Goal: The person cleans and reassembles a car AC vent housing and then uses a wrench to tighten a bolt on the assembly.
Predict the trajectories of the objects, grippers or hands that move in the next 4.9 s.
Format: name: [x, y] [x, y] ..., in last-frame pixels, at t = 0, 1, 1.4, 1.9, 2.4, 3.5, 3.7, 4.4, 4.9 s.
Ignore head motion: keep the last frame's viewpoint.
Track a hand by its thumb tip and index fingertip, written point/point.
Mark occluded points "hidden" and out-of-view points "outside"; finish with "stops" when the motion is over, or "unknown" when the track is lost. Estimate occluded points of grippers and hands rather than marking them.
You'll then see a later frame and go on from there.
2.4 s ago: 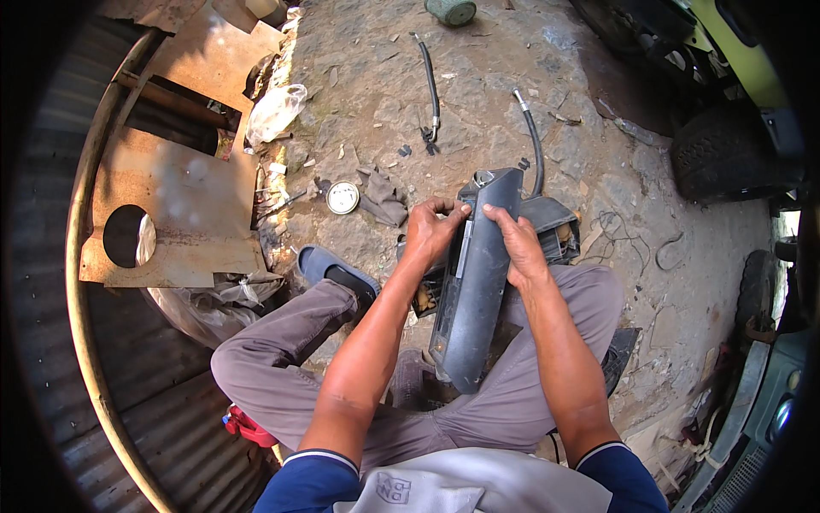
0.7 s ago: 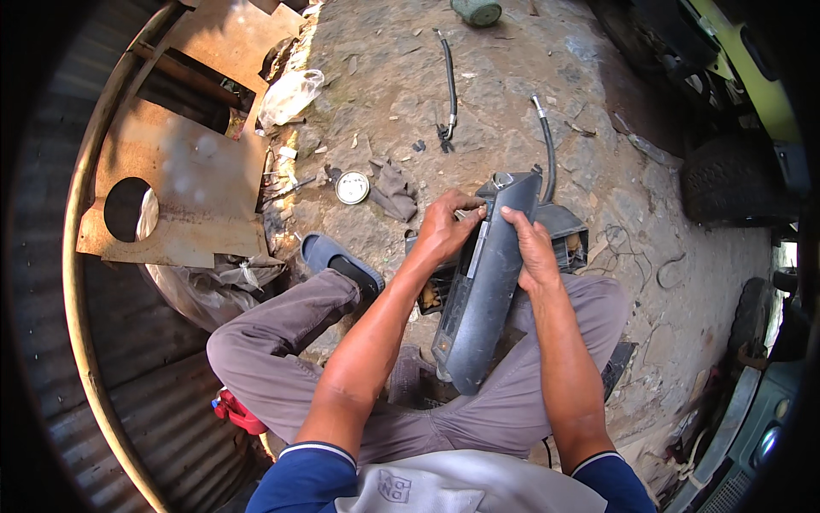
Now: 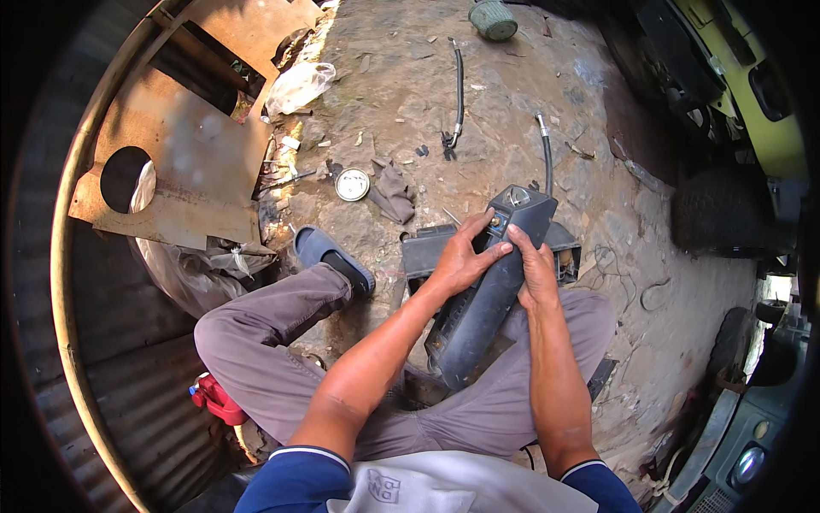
left hand: [511, 249]/[491, 211] [494, 227]/[488, 216] [495, 225]/[486, 214] [490, 225]/[485, 211] stops

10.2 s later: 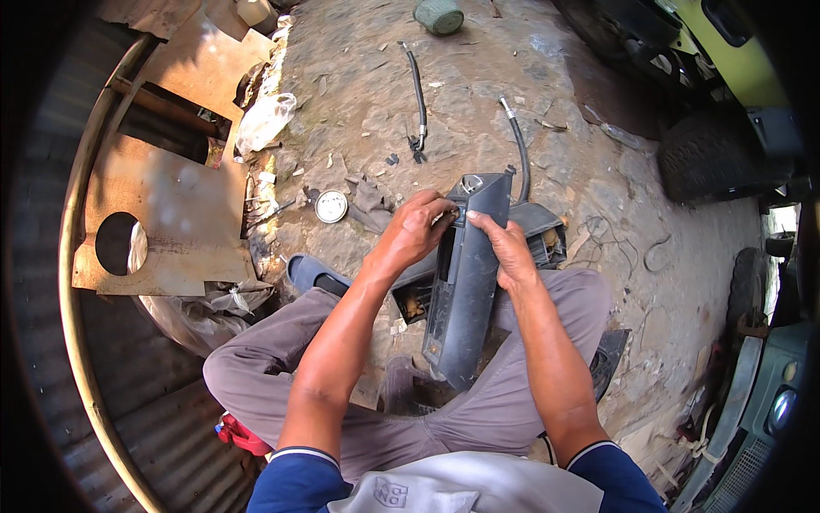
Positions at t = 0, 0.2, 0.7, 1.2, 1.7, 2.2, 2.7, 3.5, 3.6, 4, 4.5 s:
left hand: [449, 219]/[453, 208] [450, 221]/[451, 211] [453, 218]/[451, 208] [449, 221]/[453, 209] [453, 216]/[439, 216] [454, 208]/[443, 221] [448, 221]/[444, 213] [457, 214]/[439, 222] [456, 216]/[437, 222] [448, 218]/[446, 212] [453, 216]/[446, 212]

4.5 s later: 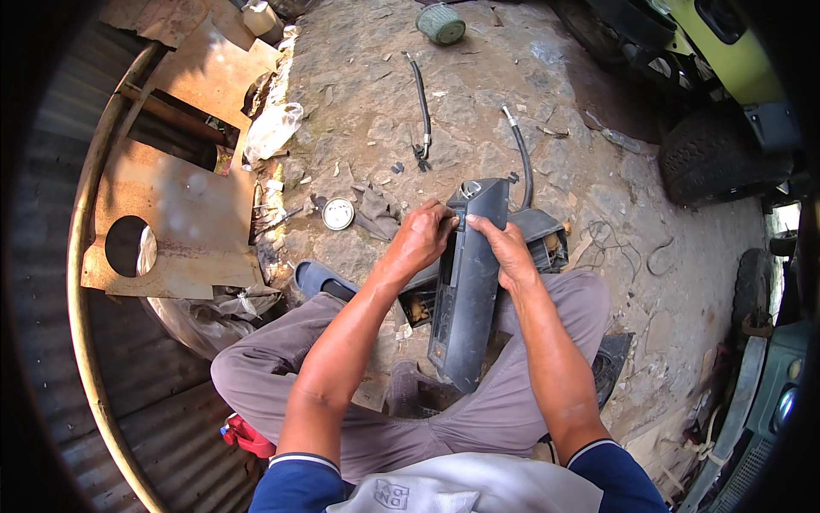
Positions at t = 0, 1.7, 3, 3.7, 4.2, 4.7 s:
dark gray AC vent housing: [468, 283] [476, 277] [484, 266] [477, 267] stops
left hand: [456, 222]/[449, 218] [454, 209]/[467, 209] [466, 184]/[481, 192] [461, 186]/[473, 194] [469, 190]/[478, 203] [470, 190]/[480, 204]
right hand: [472, 219]/[468, 222] [494, 219]/[482, 214] [501, 192]/[487, 194] [492, 194]/[492, 187] [486, 205]/[486, 197] [487, 204]/[487, 195]

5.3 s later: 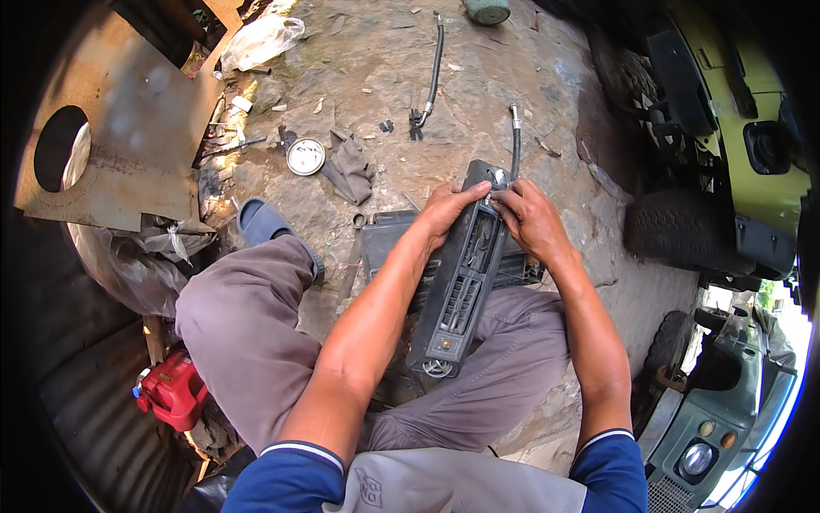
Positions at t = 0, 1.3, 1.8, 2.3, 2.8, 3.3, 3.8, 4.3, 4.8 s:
left hand: [487, 184]/[484, 199] [492, 187]/[486, 204] [496, 193]/[487, 207] stops
right hand: [500, 209]/[499, 197] [502, 210]/[504, 203] [502, 210]/[510, 209] [515, 214]/[511, 201] [502, 217]/[507, 206] [502, 216]/[507, 209] [505, 216]/[511, 211] unknown

